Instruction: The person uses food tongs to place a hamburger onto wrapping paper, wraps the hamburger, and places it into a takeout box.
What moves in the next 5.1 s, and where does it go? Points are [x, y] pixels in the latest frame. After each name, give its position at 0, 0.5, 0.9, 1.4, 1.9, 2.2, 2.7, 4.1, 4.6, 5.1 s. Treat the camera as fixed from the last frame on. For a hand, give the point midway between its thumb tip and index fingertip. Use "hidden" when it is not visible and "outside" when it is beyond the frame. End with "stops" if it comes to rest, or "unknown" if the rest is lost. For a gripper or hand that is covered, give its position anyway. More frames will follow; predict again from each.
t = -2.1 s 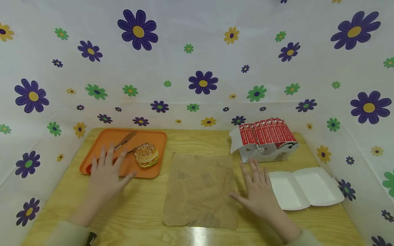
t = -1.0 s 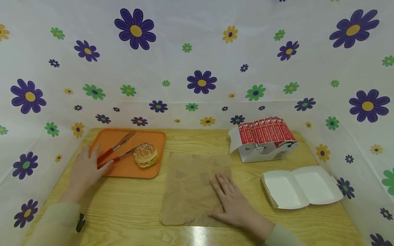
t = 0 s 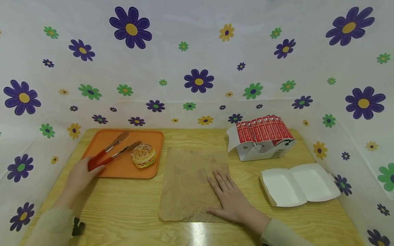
red-handled metal tongs: [108, 154] [100, 152] [104, 161] [113, 170] [117, 172] [118, 172] [119, 171] [159, 179] [164, 180] [163, 182]
sesame-bun hamburger: [143, 156] [143, 156] [143, 156] [143, 156] [143, 156] [144, 155] [147, 154] [190, 170] [196, 176] [193, 174]
left hand: [105, 161] [93, 162] [95, 171] [105, 179] [110, 181] [111, 180] [110, 178] [151, 184] [156, 187] [155, 187]

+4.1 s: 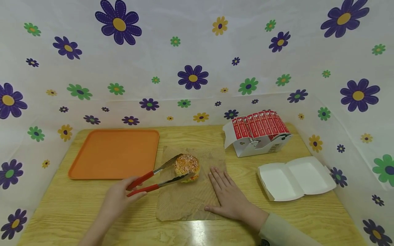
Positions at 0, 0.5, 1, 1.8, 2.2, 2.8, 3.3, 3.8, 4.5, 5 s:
red-handled metal tongs: [155, 179] [160, 180] [159, 182] [164, 187] [160, 184] [147, 166] [132, 157] [126, 154] stops
sesame-bun hamburger: [187, 168] [193, 174] [191, 172] [195, 176] stops
left hand: [147, 185] [152, 187] [152, 187] [156, 192] [152, 190] [139, 174] [127, 165] [122, 161] [119, 159] [125, 151]

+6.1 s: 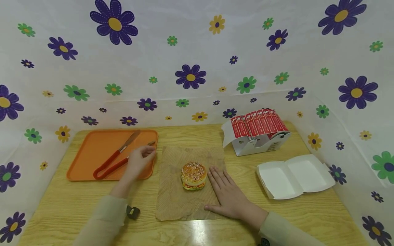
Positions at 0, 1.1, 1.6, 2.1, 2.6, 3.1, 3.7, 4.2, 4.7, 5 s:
brown wrapping paper: [191, 184] [191, 184] [193, 188] [196, 190] [196, 191] [197, 190] [200, 190] [199, 190] [197, 187] [195, 184]
left hand: [158, 150] [175, 151] [191, 160] [198, 174] [199, 178] [198, 182] [195, 181] stops

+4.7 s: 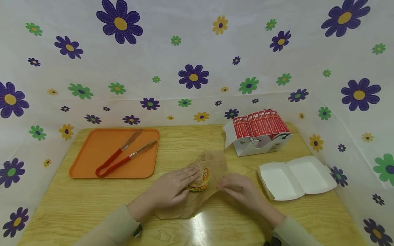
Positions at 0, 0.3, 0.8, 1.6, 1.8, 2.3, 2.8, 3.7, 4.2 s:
brown wrapping paper: [198, 187] [196, 184] [197, 181] [198, 182] [199, 182] [198, 182] [199, 180] stops
right hand: [221, 187] [211, 176] [205, 167] [200, 166] [201, 165] [201, 163] [212, 155] [231, 158] [227, 158]

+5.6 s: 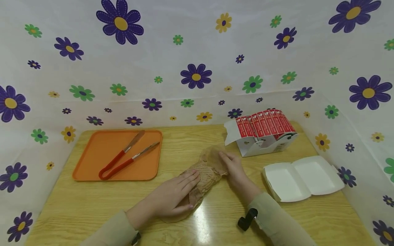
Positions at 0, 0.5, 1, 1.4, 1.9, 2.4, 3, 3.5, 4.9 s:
brown wrapping paper: [204, 178] [203, 179] [201, 182] [199, 187] [196, 188] [196, 188] [201, 183] [202, 184] [195, 186]
left hand: [199, 189] [199, 190] [198, 191] [198, 191] [195, 189] [194, 192] [201, 186] [200, 186] [179, 193]
right hand: [218, 153] [215, 157] [204, 165] [200, 170] [197, 177] [196, 182] [202, 174] stops

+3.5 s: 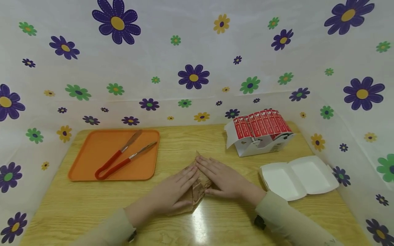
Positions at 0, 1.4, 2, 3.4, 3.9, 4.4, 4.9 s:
brown wrapping paper: [199, 184] [192, 186] [193, 185] [199, 181] [199, 178] [199, 177] [197, 175]
left hand: [197, 185] [176, 193] [182, 191] [199, 168] [201, 163] [204, 161] [206, 160]
right hand: [201, 175] [201, 177] [200, 178] [202, 178] [203, 177] [210, 174] [202, 185]

